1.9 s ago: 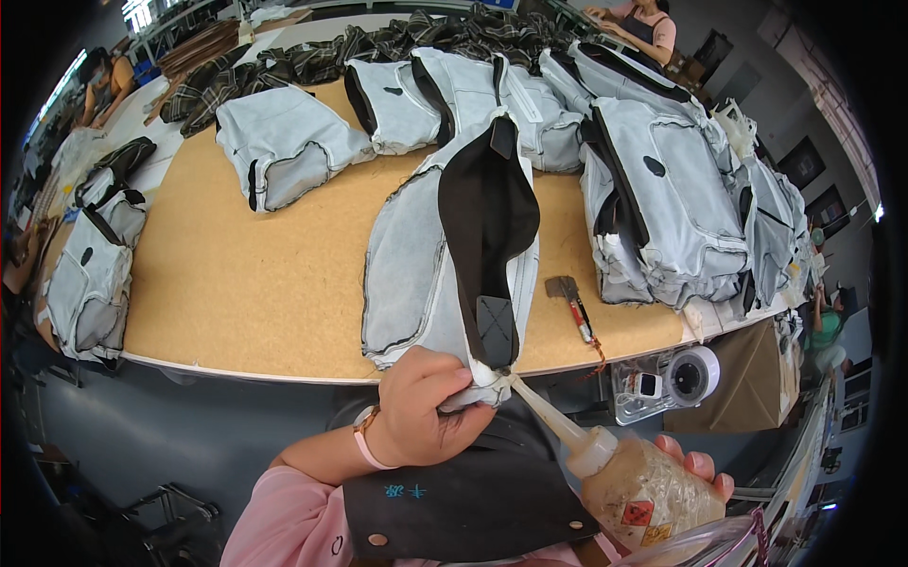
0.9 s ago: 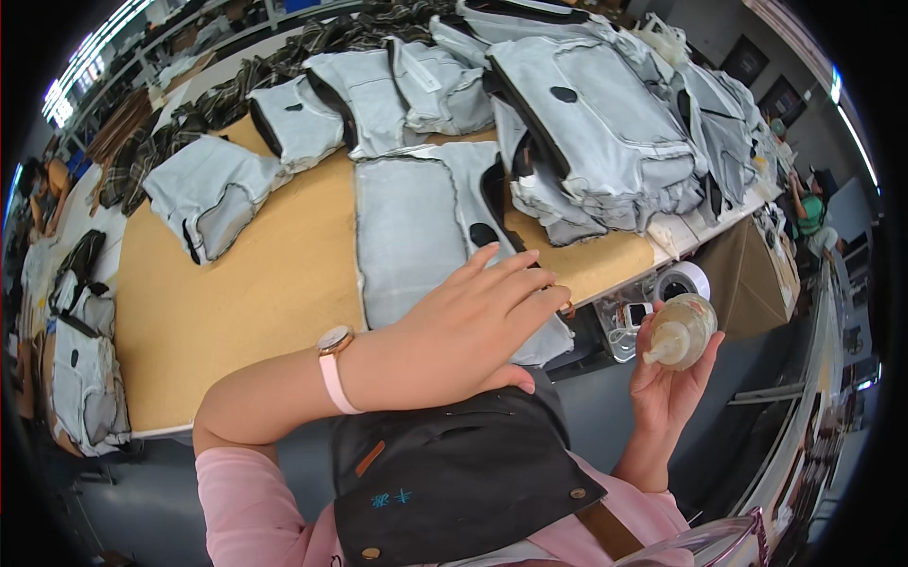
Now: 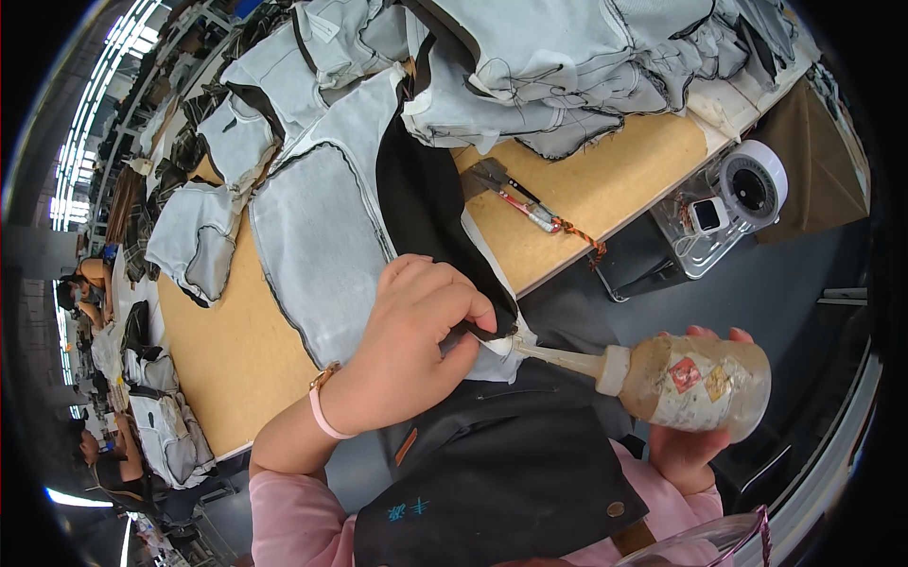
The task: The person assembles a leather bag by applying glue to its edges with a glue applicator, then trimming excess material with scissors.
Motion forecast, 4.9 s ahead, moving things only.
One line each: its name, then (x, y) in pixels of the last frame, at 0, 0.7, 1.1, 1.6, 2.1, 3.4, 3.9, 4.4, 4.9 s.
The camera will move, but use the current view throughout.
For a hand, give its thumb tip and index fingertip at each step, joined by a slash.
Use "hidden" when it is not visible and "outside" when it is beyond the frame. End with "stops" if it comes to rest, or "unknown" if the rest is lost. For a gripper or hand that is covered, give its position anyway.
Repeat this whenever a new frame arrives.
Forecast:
translucent glue bottle with nozzle: (684, 383) (661, 425) (670, 434) (673, 399) (643, 432) (648, 453) (620, 467) (754, 354) (716, 280)
inside-out grey bag with black lining: (362, 234) (360, 232) (361, 230) (358, 233) (361, 231) (360, 234) (362, 235) (358, 238) (379, 275)
left hand: (460, 335)/(477, 329) (463, 338)/(479, 333) (463, 336)/(481, 334) (468, 342)/(491, 332) (464, 345)/(486, 331) (463, 345)/(480, 332) (468, 348)/(487, 337) (452, 369)/(469, 357) (393, 146)/(377, 96)
right hand: (725, 442)/(729, 322) (647, 522)/(737, 374) (656, 549)/(763, 369) (675, 494)/(758, 332) (635, 504)/(738, 388) (646, 509)/(749, 433) (597, 526)/(709, 473) (799, 399)/(785, 300) (776, 291)/(736, 242)

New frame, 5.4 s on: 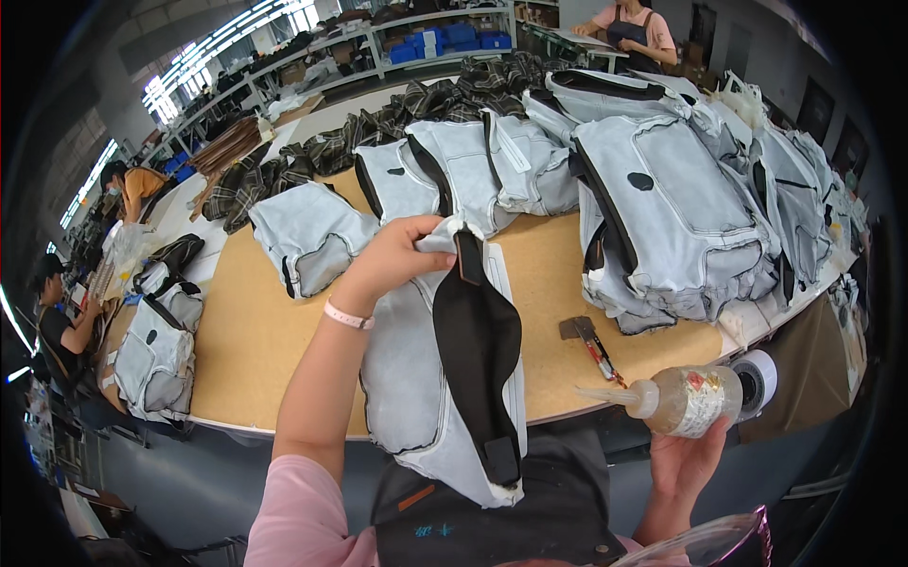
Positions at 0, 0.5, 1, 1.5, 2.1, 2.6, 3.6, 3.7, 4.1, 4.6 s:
translucent glue bottle with nozzle: (685, 400) (627, 352) (588, 380) (552, 393) (607, 325) (581, 351) (586, 338) (576, 337) (597, 319) (764, 204)
inside-out grey bag with black lining: (447, 361) (435, 390) (432, 390) (435, 387) (432, 390) (432, 392) (434, 393) (434, 393) (434, 393) (426, 297)
left hand: (456, 268)/(464, 245) (424, 291)/(439, 259) (426, 290)/(437, 262) (429, 288)/(436, 263) (427, 300)/(432, 273) (429, 298)/(436, 272) (428, 301)/(435, 280) (425, 301)/(435, 281) (436, 298)/(437, 283) (323, 217)/(326, 214)
right hand: (729, 422)/(708, 375) (672, 414)/(689, 313) (600, 459)/(694, 333) (535, 482)/(680, 375) (660, 370)/(665, 285) (597, 421)/(688, 294) (609, 414)/(688, 279) (604, 413)/(680, 276) (615, 384)/(701, 253) (808, 250)/(770, 193)

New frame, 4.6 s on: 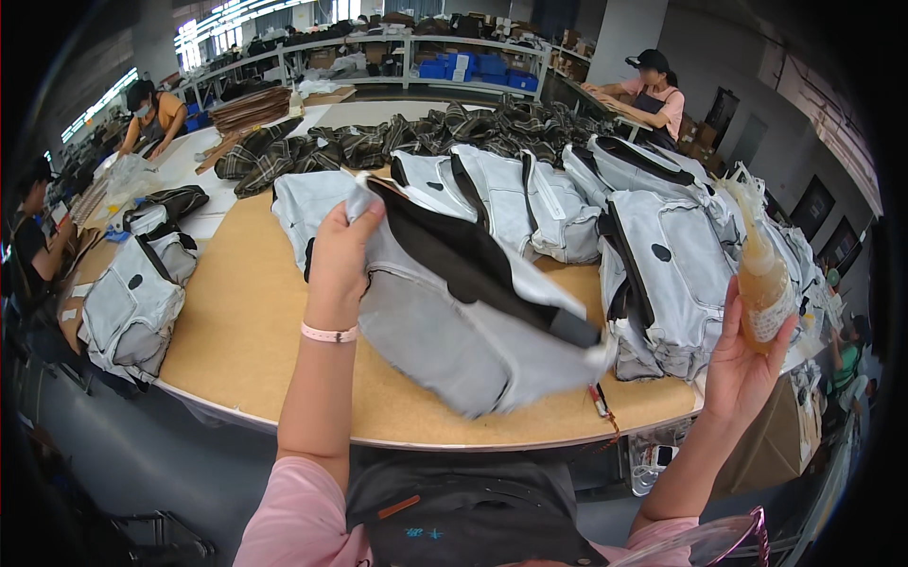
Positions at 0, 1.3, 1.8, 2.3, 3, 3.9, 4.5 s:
translucent glue bottle with nozzle: (763, 288) (657, 411) (688, 434) (644, 415) (647, 393) stops
inside-out grey bag with black lining: (461, 312) (430, 332) (345, 184) stops
inside-out grey bag with black lining: (433, 181) (433, 181) (433, 181) (433, 181) (485, 179) (470, 422) (488, 416)
left hand: (392, 208)/(392, 207) (368, 315)/(336, 309) (304, 188)/(298, 201) (428, 225)/(427, 244) (457, 148)/(445, 136) (467, 364)/(443, 348) (455, 303)/(493, 273)
right hand: (789, 325)/(768, 280) (696, 420)/(677, 389) (721, 435)/(700, 410) (636, 435)/(656, 388) (631, 416)/(658, 384) (510, 381)/(517, 338) (545, 405)/(549, 354)

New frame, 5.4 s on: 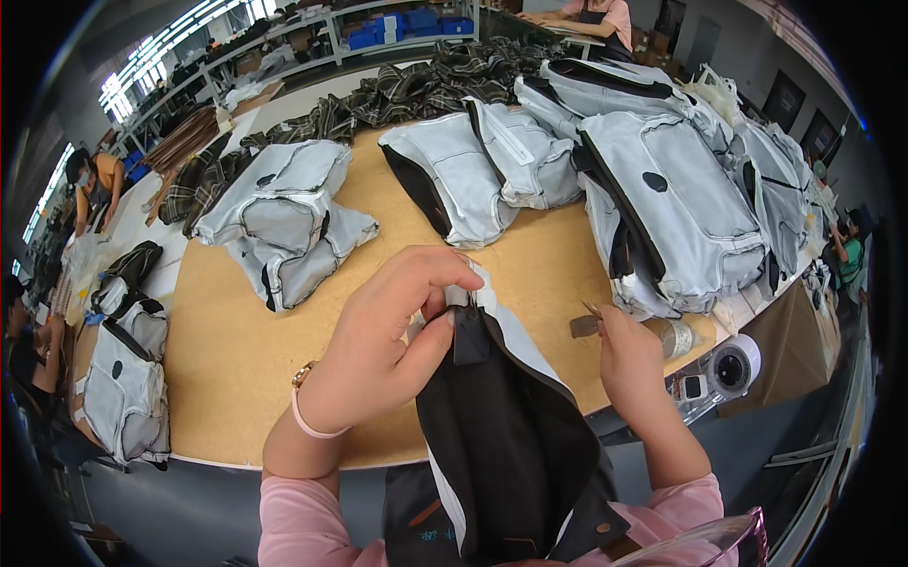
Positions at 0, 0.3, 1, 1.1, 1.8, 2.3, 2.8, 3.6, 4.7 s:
inside-out grey bag with black lining: (504, 425) (505, 432) (508, 425) (509, 425) (512, 432) (513, 433) (494, 425) (493, 443) (506, 451)
red and black thread scissors: (596, 313) (542, 306) (527, 313) (525, 313) (506, 312) (540, 314) (578, 295) hidden hidden
left hand: (435, 322)/(466, 286) (439, 330)/(466, 288) (441, 329)/(467, 287) (441, 328)/(467, 286) (441, 328)/(463, 287) (447, 328)/(463, 285) (429, 349)/(419, 314) (442, 351)/(439, 339) (480, 347)/(484, 326)
right hand: (599, 339)/(602, 315) (546, 329)/(545, 288) (520, 341)/(547, 327) (517, 338)/(546, 325) (501, 332)/(526, 320) (535, 326)/(539, 329) (577, 335)/(573, 289) (524, 369)/(502, 287) (542, 346)/(504, 304)

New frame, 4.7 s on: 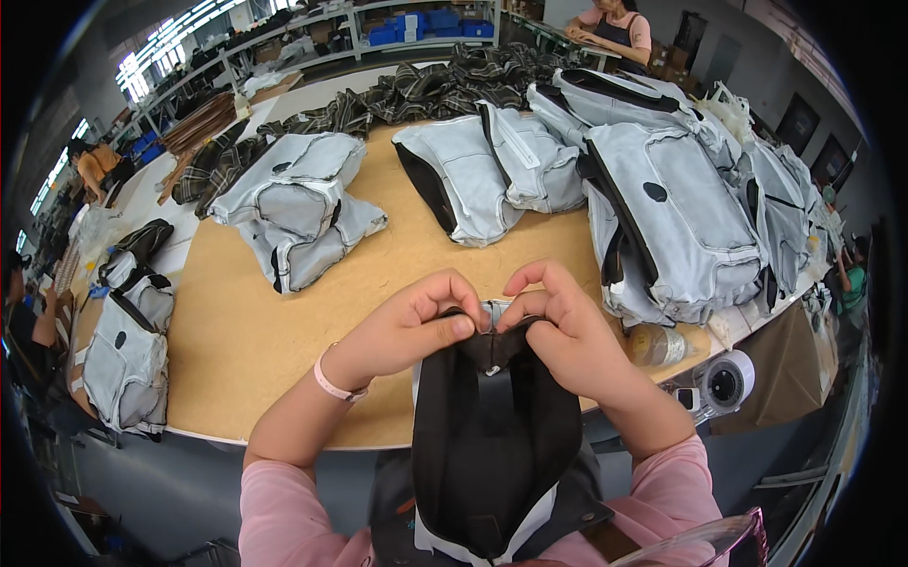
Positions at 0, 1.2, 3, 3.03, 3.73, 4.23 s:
inside-out grey bag with black lining: (494, 432) (484, 419) (486, 406) (487, 406) (486, 413) (487, 414)
left hand: (477, 332)/(482, 315) (490, 384)/(478, 345) (468, 406)/(473, 389) (468, 408)/(472, 389) (465, 401)/(473, 386) (470, 387)/(481, 370)
right hand: (536, 338)/(502, 296) (544, 350)/(521, 322) (510, 398)/(513, 396) (510, 396)/(514, 397) (511, 401)/(501, 379) (529, 385)/(520, 367)

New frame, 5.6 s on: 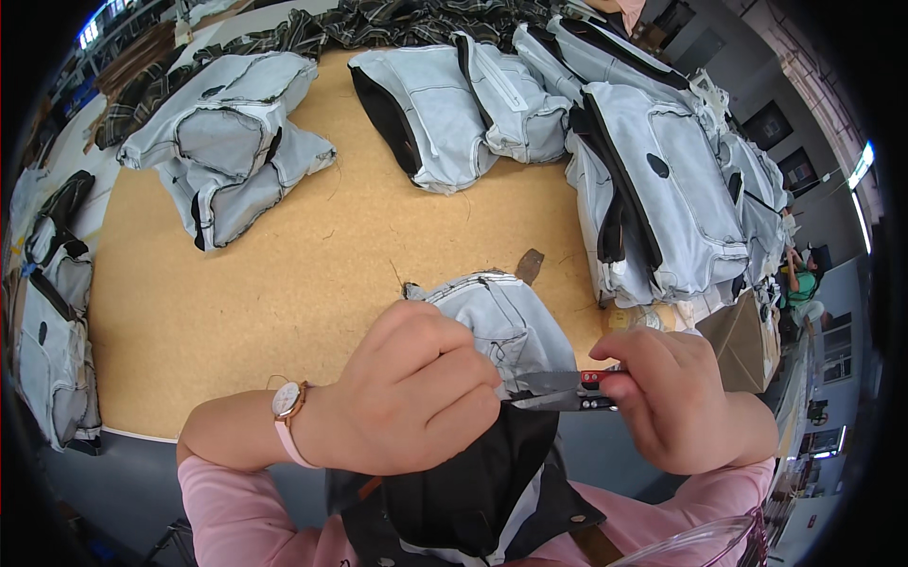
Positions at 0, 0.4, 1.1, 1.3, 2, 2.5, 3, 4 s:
red and black thread scissors: (575, 390) (576, 388) (564, 399) (561, 393) (566, 399) (560, 400) (551, 396) (553, 390)
right hand: (589, 390)/(605, 361) (579, 424)/(627, 393) (574, 431)/(621, 406) (569, 431)/(613, 398) (573, 427)/(630, 416) (565, 428)/(620, 417) (562, 424)/(604, 400) (554, 420)/(599, 401)

